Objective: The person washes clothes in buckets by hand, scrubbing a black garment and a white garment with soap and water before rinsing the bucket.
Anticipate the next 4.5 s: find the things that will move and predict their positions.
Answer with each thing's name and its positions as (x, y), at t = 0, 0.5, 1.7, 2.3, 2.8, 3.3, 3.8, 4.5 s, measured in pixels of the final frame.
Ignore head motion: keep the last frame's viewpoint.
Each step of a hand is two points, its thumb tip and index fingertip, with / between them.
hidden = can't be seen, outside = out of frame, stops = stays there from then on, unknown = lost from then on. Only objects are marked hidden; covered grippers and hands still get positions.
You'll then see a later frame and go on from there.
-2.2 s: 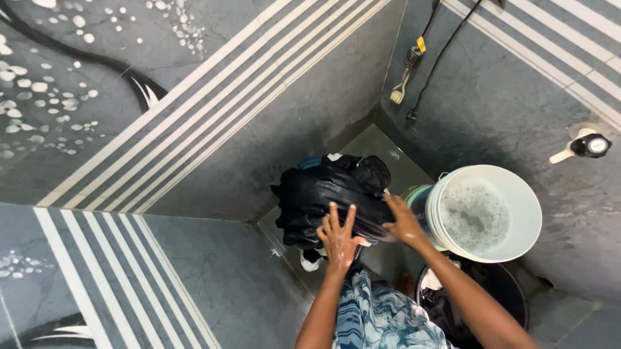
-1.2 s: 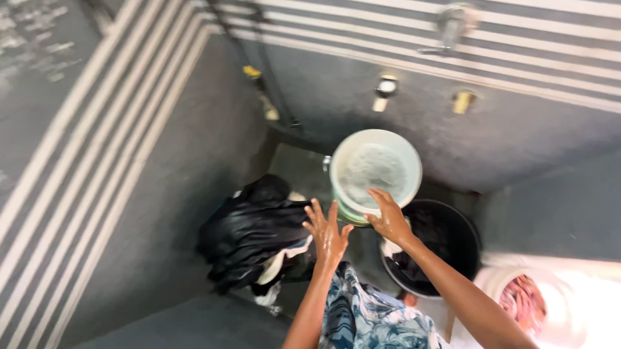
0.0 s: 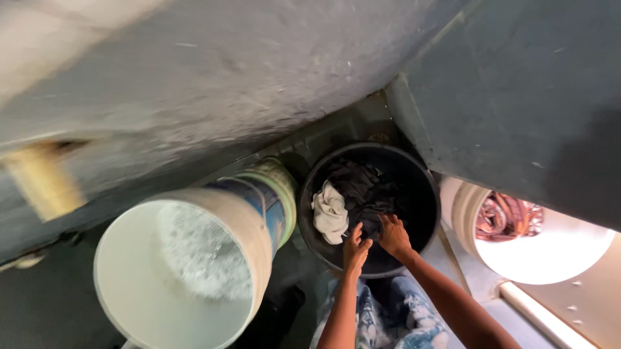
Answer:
black garment: (367, 199) (364, 205) outside hidden outside outside outside outside
left hand: (373, 240)/(361, 222) (375, 241)/(362, 229) outside outside outside outside outside (229, 295)/(198, 273)
right hand: (380, 236)/(381, 212) (374, 236)/(380, 221) outside unknown

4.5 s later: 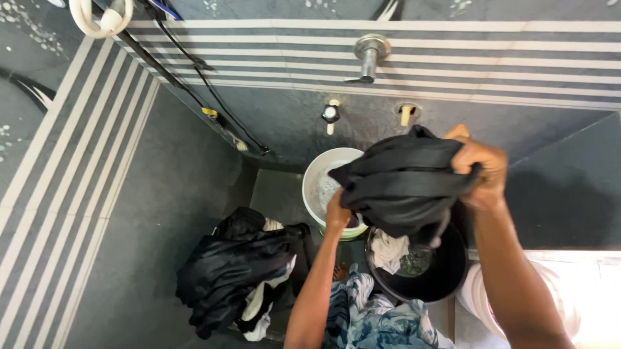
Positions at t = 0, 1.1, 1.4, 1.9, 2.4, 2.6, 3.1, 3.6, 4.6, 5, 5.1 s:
black garment: (403, 182) (335, 184) (349, 196) (348, 185) (336, 80) (335, 118) (341, 196) (353, 216) (336, 193) (336, 185) (341, 194)
left hand: (348, 203)/(343, 185) (352, 212)/(361, 202) (305, 174)/(303, 160) (351, 205)/(351, 163) (302, 83)/(305, 78) (313, 116)/(315, 115) (329, 216)/(325, 184) (342, 228)/(341, 213) (336, 200)/(327, 188) (334, 198)/(326, 172) (337, 211)/(326, 183)
right hand: (451, 174)/(462, 176) (365, 187)/(364, 175) (378, 202)/(362, 185) (354, 182)/(365, 146) (399, 31)/(411, 11) (338, 120)/(367, 92) (355, 217)/(362, 190) (356, 225)/(355, 213) (351, 191)/(354, 184) (351, 203)/(347, 184) (353, 213)/(350, 189)

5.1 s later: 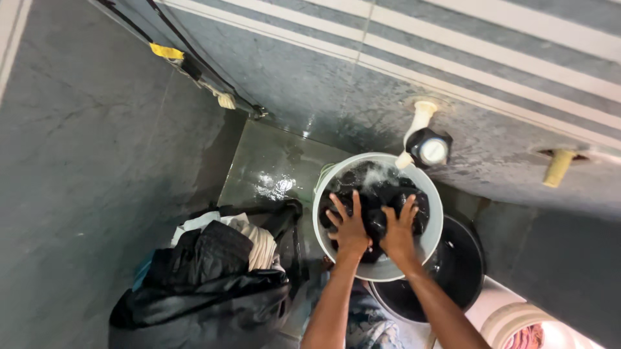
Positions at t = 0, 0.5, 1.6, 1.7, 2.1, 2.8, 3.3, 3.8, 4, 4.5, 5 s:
black garment: (375, 211) (371, 220) (394, 204) (387, 203) (399, 218) (471, 310) (488, 283) (395, 232) (379, 219) (347, 213) (366, 219)
left hand: (369, 242)/(356, 195) (369, 242)/(360, 213) (377, 246)/(363, 210) (376, 247)/(363, 214) (374, 240)/(363, 207) (428, 249)/(400, 201) (375, 219)/(359, 209) (401, 279)/(400, 228) (377, 261)/(361, 203) (360, 240)/(344, 213) (360, 226)/(352, 209)
right hand: (384, 237)/(387, 204) (369, 239)/(372, 214) (376, 225)/(373, 197) (374, 226)/(372, 203) (379, 223)/(376, 209) outside outside (397, 269)/(400, 208) (391, 238)/(394, 201) (364, 236)/(366, 224) (376, 240)/(376, 229)

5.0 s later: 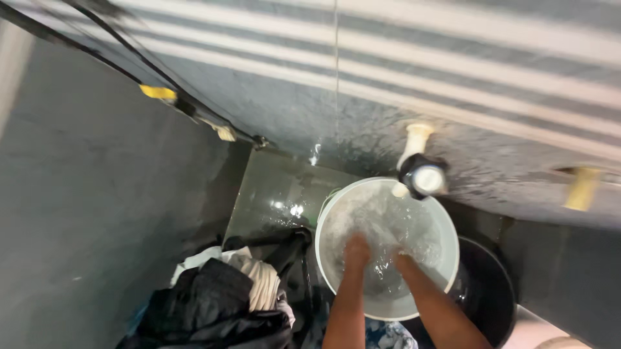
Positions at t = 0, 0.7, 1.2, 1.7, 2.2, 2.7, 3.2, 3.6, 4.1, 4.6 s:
black garment: (372, 240) (454, 277) (586, 337) (546, 333) (548, 338) (553, 343) (552, 341) (563, 341) (564, 348) outside
left hand: (368, 246)/(359, 229) (462, 314)/(384, 219) outside/(481, 249) outside/(458, 261) outside/(463, 267) outside/(464, 267) outside/(465, 268) outside/(472, 267) outside/(467, 272) outside/(283, 322)
right hand: (387, 260)/(385, 248) (490, 322)/(477, 261) outside outside outside outside outside outside outside outside

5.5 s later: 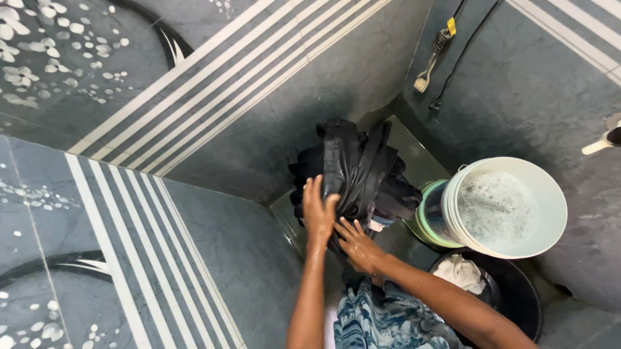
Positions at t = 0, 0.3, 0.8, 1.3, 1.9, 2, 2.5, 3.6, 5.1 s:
black garment: (357, 173) (319, 209) stops
white garment: (460, 274) (460, 274) (460, 274) (460, 274) (460, 274) (460, 274) (446, 304) outside outside
left hand: (337, 201)/(324, 181) (361, 214)/(345, 188) (380, 223)/(363, 198) outside/(548, 325) (446, 335)/(455, 323) (431, 322)/(442, 313) (413, 305)/(419, 296) outside outside
right hand: (352, 262)/(341, 244) (359, 262)/(341, 243) (447, 266)/(450, 244) outside/(576, 345) (460, 345)/(472, 336) (440, 330)/(454, 322) (417, 298)/(433, 287) outside outside

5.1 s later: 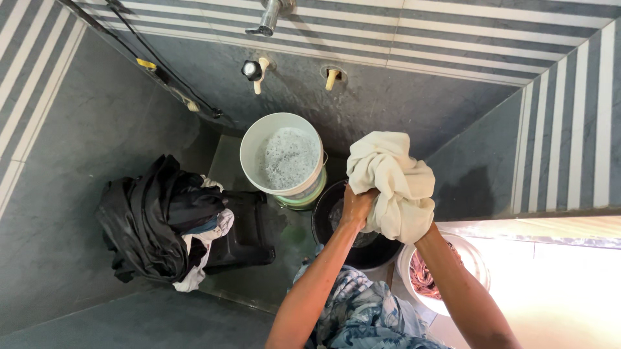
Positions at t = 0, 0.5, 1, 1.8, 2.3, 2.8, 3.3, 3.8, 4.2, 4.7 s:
white garment: (391, 186) (388, 187) (324, 178) (264, 146) (254, 153) (240, 101) (239, 64) (297, 173) (302, 198) (280, 158)
left hand: (386, 189)/(381, 173) (379, 188)/(378, 169) (292, 176)/(295, 158) (260, 132)/(263, 124) (222, 133)/(224, 120) (217, 101)/(213, 90) (222, 107)/(205, 45) (287, 192)/(287, 174) (298, 206)/(300, 200) (257, 167)/(262, 164)
right hand: (393, 190)/(386, 179) (389, 189)/(383, 180) (358, 150)/(356, 141) (280, 160)/(278, 149) (287, 146)/(290, 132) (261, 71)/(263, 45) (244, 65)/(253, 47) (307, 196)/(306, 171) (309, 205)/(313, 190) (309, 167)/(314, 159)

